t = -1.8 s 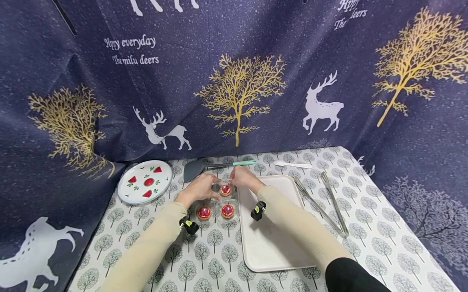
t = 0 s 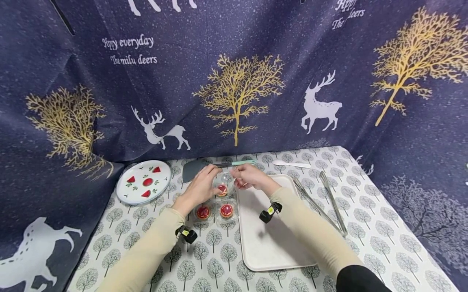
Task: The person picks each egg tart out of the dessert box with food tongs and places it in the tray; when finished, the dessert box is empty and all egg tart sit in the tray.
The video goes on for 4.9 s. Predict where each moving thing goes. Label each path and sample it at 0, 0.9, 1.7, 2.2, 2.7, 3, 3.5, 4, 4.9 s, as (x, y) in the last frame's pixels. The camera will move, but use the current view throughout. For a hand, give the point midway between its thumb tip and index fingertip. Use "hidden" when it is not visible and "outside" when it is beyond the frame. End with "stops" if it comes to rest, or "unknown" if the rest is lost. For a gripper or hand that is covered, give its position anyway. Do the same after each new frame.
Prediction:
clear plastic dessert box lid: (223, 182) (222, 182) (223, 186) (223, 189) (224, 188) (225, 190) (226, 193) (228, 202) (226, 229)
left hand: (221, 181) (222, 185) (225, 187) (226, 187) (224, 183) (223, 185) (224, 191) (223, 200) (221, 230)
right hand: (231, 176) (228, 183) (229, 187) (231, 184) (233, 186) (234, 188) (233, 192) (233, 200) (230, 228)

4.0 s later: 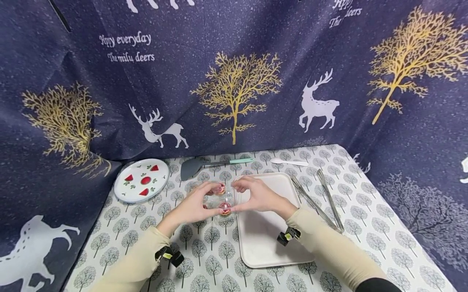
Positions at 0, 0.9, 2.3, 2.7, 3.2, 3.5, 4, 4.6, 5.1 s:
clear plastic dessert box lid: (226, 200) (224, 226) (225, 232) stops
left hand: (221, 198) (219, 228) (218, 237) (217, 232) (219, 213) (220, 208) stops
right hand: (231, 198) (228, 226) (229, 234) (227, 218) (226, 200) (226, 196) (229, 200) stops

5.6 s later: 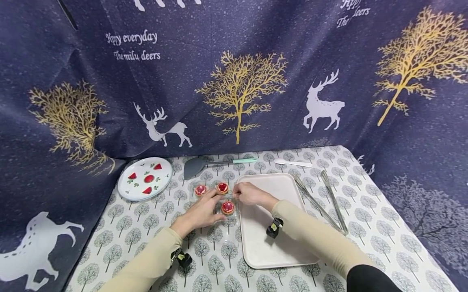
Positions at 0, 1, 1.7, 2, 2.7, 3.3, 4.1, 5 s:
clear plastic dessert box lid: (227, 207) (227, 205) (226, 203) (227, 209) (230, 226) (230, 246) (231, 259) (230, 262)
left hand: (225, 209) (225, 203) (224, 205) (225, 211) (220, 225) (224, 249) (226, 264) (227, 267)
right hand: (234, 198) (234, 196) (233, 204) (233, 212) (233, 228) (236, 250) (235, 265) (235, 270)

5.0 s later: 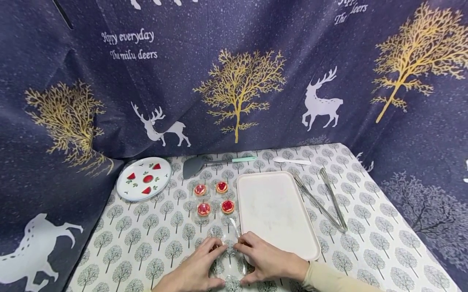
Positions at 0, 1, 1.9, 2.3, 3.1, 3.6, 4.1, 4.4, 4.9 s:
left hand: (226, 266) (225, 261) (207, 215) (202, 202) (201, 190) stops
right hand: (235, 268) (233, 260) (213, 211) (208, 199) (204, 187) (205, 182) (207, 182) stops

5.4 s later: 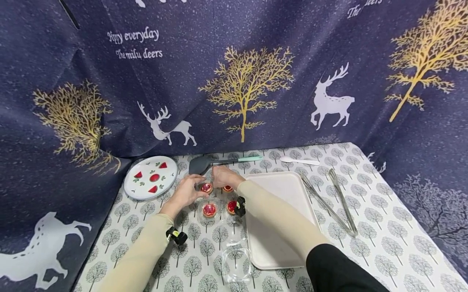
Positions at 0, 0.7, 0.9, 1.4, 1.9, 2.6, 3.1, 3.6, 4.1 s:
clear plastic dessert box lid: (206, 186) (206, 188) (206, 187) (205, 187) (203, 187) (201, 189) (200, 196) (200, 203) (204, 211)
left hand: (206, 188) (206, 189) (206, 189) (204, 188) (204, 187) (200, 189) (201, 197) (194, 197) (196, 207)
right hand: (215, 183) (211, 178) (212, 181) (213, 181) (211, 178) (207, 187) (206, 195) (207, 201) (210, 208)

